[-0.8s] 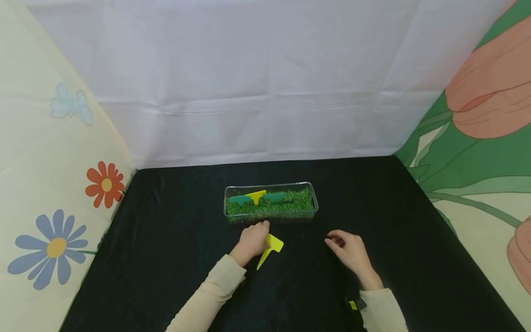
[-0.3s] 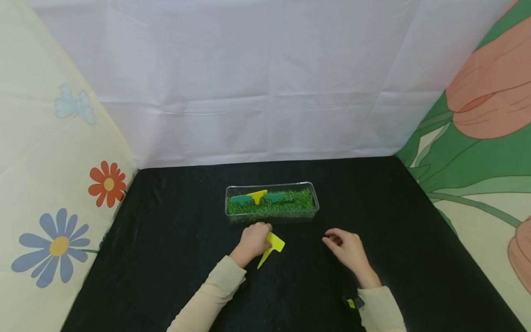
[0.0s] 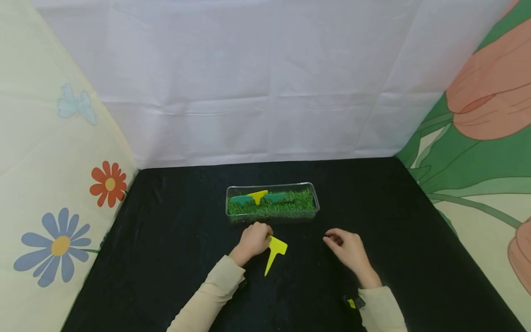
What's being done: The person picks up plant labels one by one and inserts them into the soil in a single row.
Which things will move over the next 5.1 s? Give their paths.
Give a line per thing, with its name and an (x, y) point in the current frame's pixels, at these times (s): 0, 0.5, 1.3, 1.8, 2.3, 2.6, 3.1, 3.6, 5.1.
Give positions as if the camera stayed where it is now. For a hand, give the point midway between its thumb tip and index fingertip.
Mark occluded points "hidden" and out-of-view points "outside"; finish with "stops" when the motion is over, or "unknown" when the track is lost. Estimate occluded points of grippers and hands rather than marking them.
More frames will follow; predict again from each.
yellow T-shaped plant label: (276, 249) (277, 247) (279, 238) (280, 230) (280, 226) (281, 226) (281, 227) (283, 228) (291, 214)
left hand: (282, 237) (285, 236) (285, 228) (284, 223) (283, 221) (283, 221) (286, 222) (287, 224) (227, 211)
right hand: (336, 238) (336, 237) (332, 234) (329, 233) (321, 226) (309, 224) (298, 224) (298, 224) (309, 211)

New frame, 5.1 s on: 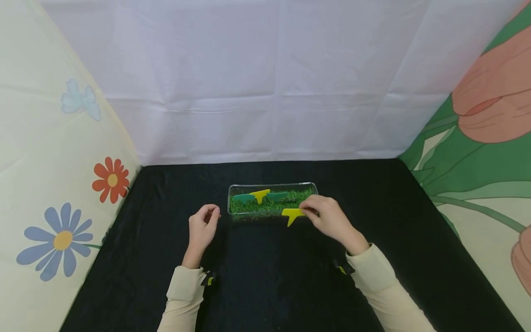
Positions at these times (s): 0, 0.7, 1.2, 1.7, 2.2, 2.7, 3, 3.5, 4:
yellow T-shaped plant label: (293, 214) (297, 195) stops
right hand: (311, 211) (317, 192) (314, 188) (313, 189) (314, 192) (312, 193) (312, 192) (312, 192) (318, 197)

